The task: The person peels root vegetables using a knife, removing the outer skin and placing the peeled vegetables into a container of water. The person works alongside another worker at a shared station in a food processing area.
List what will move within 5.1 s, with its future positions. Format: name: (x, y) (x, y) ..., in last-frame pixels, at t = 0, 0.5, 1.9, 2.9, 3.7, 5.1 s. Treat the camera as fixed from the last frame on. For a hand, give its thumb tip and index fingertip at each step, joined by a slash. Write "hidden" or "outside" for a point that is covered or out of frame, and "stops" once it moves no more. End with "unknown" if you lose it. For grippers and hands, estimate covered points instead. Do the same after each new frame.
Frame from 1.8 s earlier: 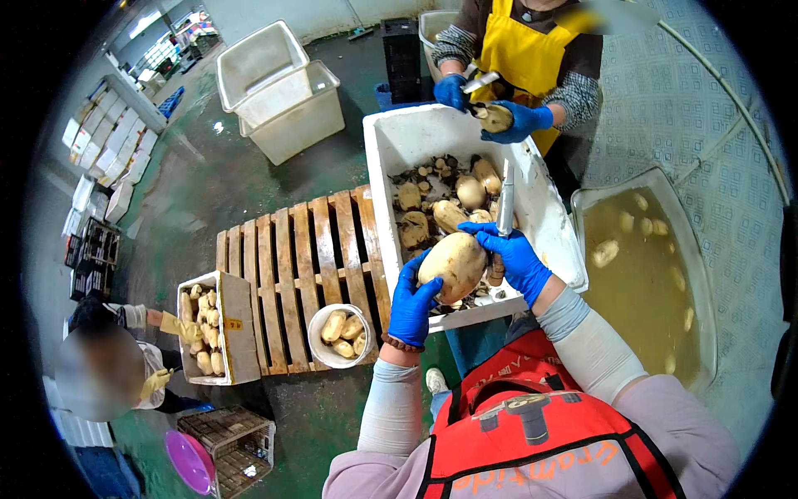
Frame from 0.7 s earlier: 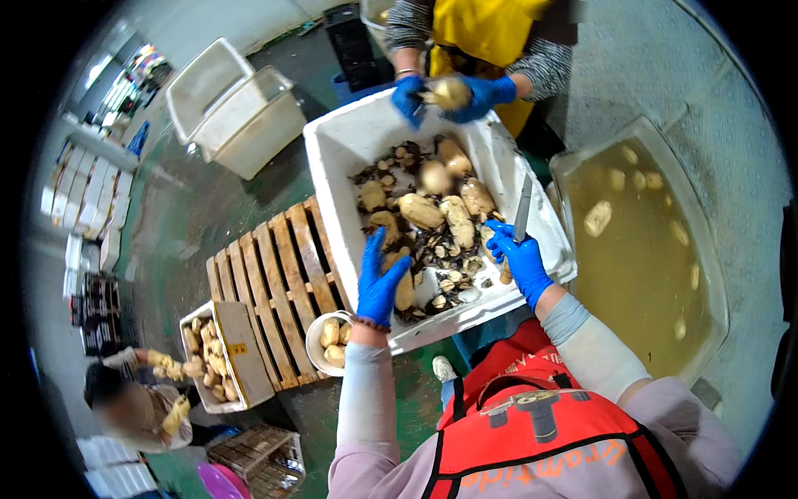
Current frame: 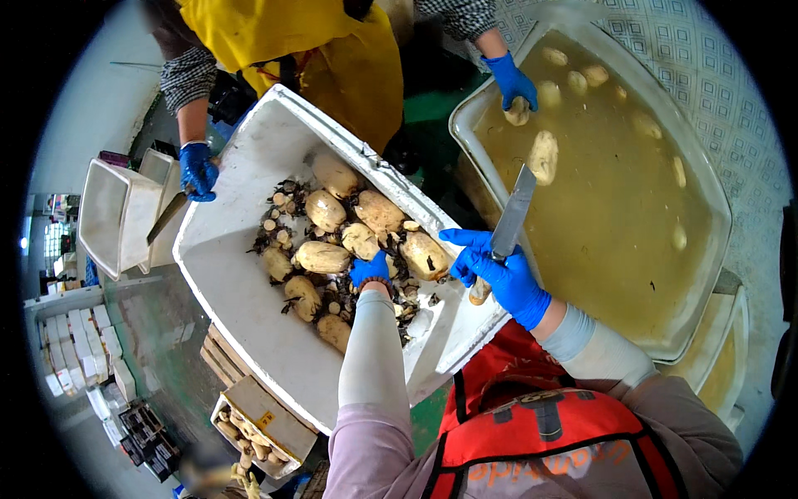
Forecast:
knife: (509, 225) (507, 224) (595, 230) (498, 281) (400, 280) (379, 244)
lotus root segment: (322, 257) (322, 257) (326, 260) (356, 329) (307, 351) (276, 390)
left hand: (384, 251)/(362, 258) (404, 318)/(402, 305) (345, 248)/(346, 250) (369, 312)/(355, 294) (342, 351)/(301, 333) (305, 381)/(267, 376)
right hand: (469, 255)/(451, 237) (465, 259)/(448, 240) (582, 218)/(573, 210) (472, 277)/(454, 257) (411, 296)/(421, 292) (387, 272)/(396, 269)

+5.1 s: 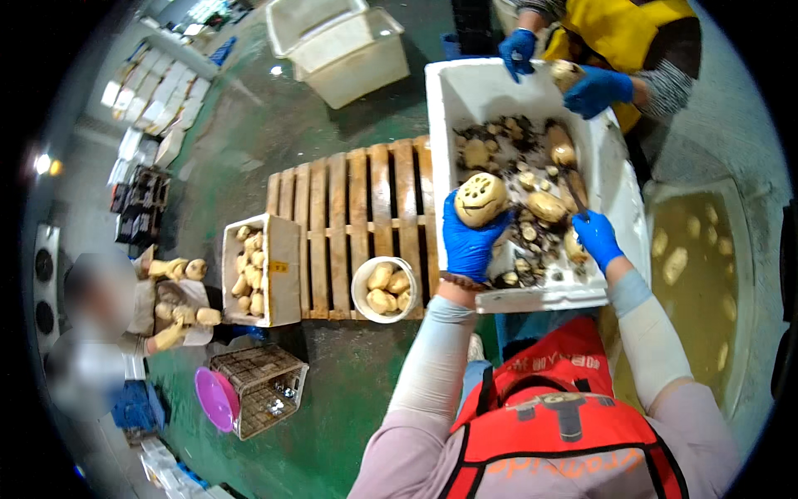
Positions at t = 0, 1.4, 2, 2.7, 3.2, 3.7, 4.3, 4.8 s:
knife: (577, 202) (518, 233) (546, 200) (667, 342) (617, 358) (645, 336) (541, 233) (522, 243)
lotus root segment: (480, 201) (494, 239) (522, 240) (654, 314) (647, 325) (647, 325) (647, 325) hidden
plump lotus root segment: (575, 245) (575, 245) (575, 245) (575, 245) (578, 239) (576, 237) (535, 251) (513, 248)
scarred lotus root segment: (571, 190) (571, 190) (571, 190) (571, 190) (571, 190) (571, 190) (533, 197) (519, 191)
tapered lotus root segment: (560, 145) (560, 145) (560, 145) (560, 145) (560, 145) (560, 145) (535, 152) (532, 123)
left hand: (509, 216)/(474, 190) (504, 263)/(483, 226) (507, 250)/(511, 214) (533, 225)/(522, 219) (568, 244)/(557, 251) (571, 238)/(564, 243) (526, 249)/(526, 250) (514, 262)/(505, 249)
right hand: (569, 222)/(568, 227) (549, 235)/(549, 230) (536, 225)/(533, 221) (663, 331)/(655, 333) (615, 346)/(616, 341) (630, 343)/(630, 337) (562, 249)/(561, 249) (544, 254)/(543, 253)

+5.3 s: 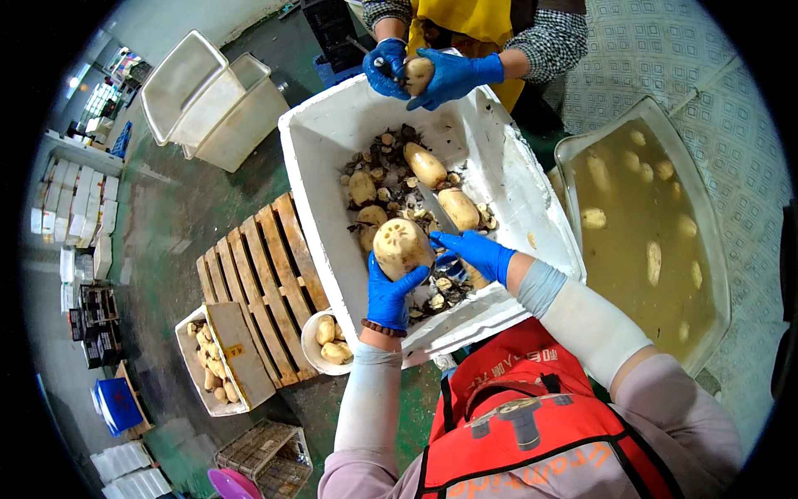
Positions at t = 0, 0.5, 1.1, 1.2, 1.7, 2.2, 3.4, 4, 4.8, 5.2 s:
knife: (443, 222) (439, 242) (436, 257) (431, 254) (450, 198) (629, 214) (476, 249) (435, 259) (432, 260) (438, 264)
plump lotus root segment: (401, 248) (442, 282) (429, 275) (427, 274) (400, 245) (594, 204) (611, 274) (611, 274) hidden hidden
scarred lotus root segment: (458, 208) (458, 208) (458, 208) (458, 208) (458, 208) (458, 208) (424, 262) (421, 276) (420, 279) (416, 286)
tapered lotus root segment: (424, 163) (424, 163) (424, 163) (424, 163) (424, 163) (424, 163) (450, 186) (434, 197) (439, 205) (436, 212)
left hand: (424, 270)/(391, 238) (450, 280)/(441, 260) (446, 291)/(419, 256) (447, 290)/(416, 255) (421, 271)/(378, 232) (442, 187)/(435, 189) (443, 282)/(412, 249) (445, 292)/(420, 268) (444, 299)/(417, 271) (439, 301)/(413, 277)
right hand: (434, 232)/(431, 251) (436, 251)/(428, 238) (462, 256)/(457, 252) (459, 250)/(457, 249) (439, 231)/(437, 219) (615, 221)/(600, 218) (459, 263)/(468, 245) (460, 270)/(461, 265) (457, 275)/(459, 276) (454, 273)/(455, 274)

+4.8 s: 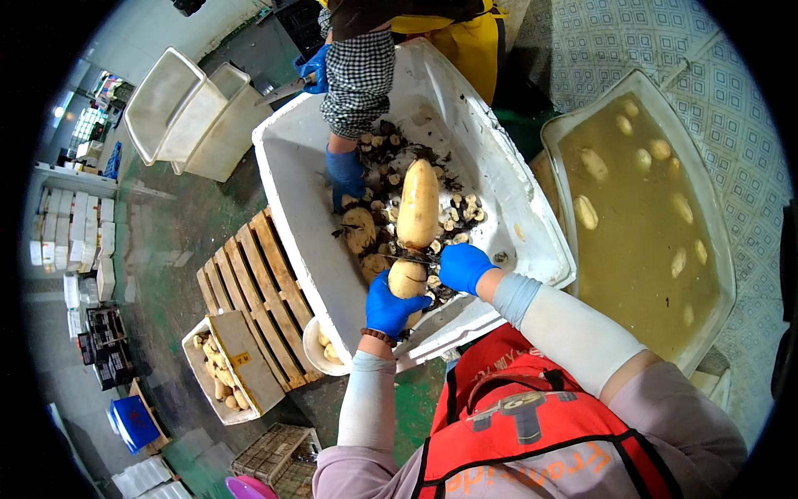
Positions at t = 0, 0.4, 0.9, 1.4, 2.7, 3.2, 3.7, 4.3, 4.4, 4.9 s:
knife: (418, 259) (424, 262) (419, 235) (431, 238) (427, 205) (411, 271) (481, 220) (462, 246) (528, 244) (622, 271)
scarred lotus root segment: (407, 279) (403, 287) (381, 259) (385, 274) (423, 274) (410, 270) (407, 268) (422, 237) (495, 213) (607, 271)
tapered lotus root segment: (418, 205) (413, 213) (341, 165) stops
long lotus root segment: hidden hidden hidden hidden (385, 169) (385, 169) (385, 169) (385, 169) (385, 169) (409, 168)
left hand: (430, 299)/(402, 273) (426, 301)/(400, 278) (410, 279)/(378, 242) (414, 297)/(373, 255) (442, 292)/(416, 253) (429, 290)/(406, 261) (422, 294)/(399, 261) (371, 266)/(384, 252) (374, 268)/(379, 255) (404, 193)/(378, 177)
right hand: (444, 273)/(447, 272) (441, 271)/(442, 271) (445, 254)/(447, 250) (458, 246)/(460, 246) (422, 244)/(415, 224) (444, 267)/(442, 258) (477, 239)/(481, 238) (441, 254)/(439, 252) (519, 228)/(508, 226) (607, 272)/(608, 276)

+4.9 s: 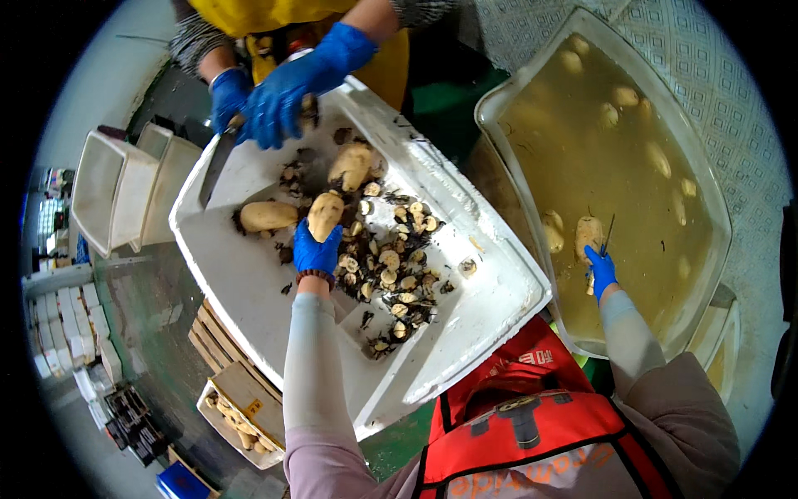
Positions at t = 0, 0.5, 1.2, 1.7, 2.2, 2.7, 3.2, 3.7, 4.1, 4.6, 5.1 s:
knife: (606, 241) (597, 267) (380, 317) (379, 303) (383, 263) (391, 238) (374, 300) (370, 263) (589, 197) (602, 243) (580, 224)
scarred lotus root segment: (589, 237) (578, 264) (578, 264) (578, 264) hidden hidden hidden hidden hidden hidden hidden
long lotus root segment: (324, 216) (340, 228) (349, 383) (352, 387) (317, 382) (341, 398) (343, 381) (328, 390) (496, 245) (588, 226) hidden
thick lotus root segment: (350, 166) (333, 176) (362, 243) (371, 247) (379, 235) (379, 235) (379, 235) (379, 235) (379, 235) (364, 215) (362, 261)
left hand: (338, 229)/(308, 218) (347, 236)/(324, 238) (394, 346)/(354, 323) (400, 349)/(362, 319) (358, 338)/(322, 308) (287, 378)/(334, 316) (380, 349)/(352, 317) (361, 347)/(322, 321) (373, 263)/(339, 238) (382, 199)/(368, 216) (354, 273)/(361, 247)
right hand: (588, 246)/(590, 248) (590, 290)/(588, 284) (414, 322)/(399, 307) (417, 308)/(419, 302) (378, 290)/(385, 299) (377, 275)/(367, 264) (410, 307)/(407, 298) (364, 299)/(374, 303) (561, 231)/(532, 205) (586, 242)/(585, 246) (566, 246)/(558, 230)

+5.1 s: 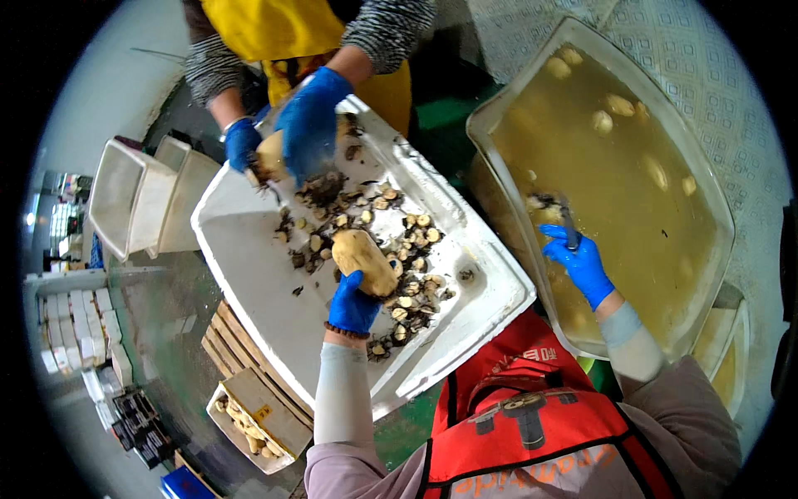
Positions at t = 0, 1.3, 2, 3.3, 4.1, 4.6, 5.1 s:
knife: (567, 225) (370, 300) (391, 267) (359, 273) (444, 225) (589, 188) (600, 197)
thick lotus root segment: (363, 262) (362, 347) (351, 315) (328, 338) (391, 276) (542, 190) hidden
left hand: (357, 273)/(365, 252) (389, 354)/(359, 322) (350, 322)/(332, 302) (339, 340)/(331, 310) (343, 255)/(349, 236) (331, 283)/(322, 271) (353, 359)/(347, 345)
right hand: (554, 246)/(546, 232) (392, 294)/(393, 292) (376, 286)/(371, 302) (357, 304)/(369, 303) (419, 292)/(418, 250) (564, 199)/(558, 202) (581, 213)/(581, 219)

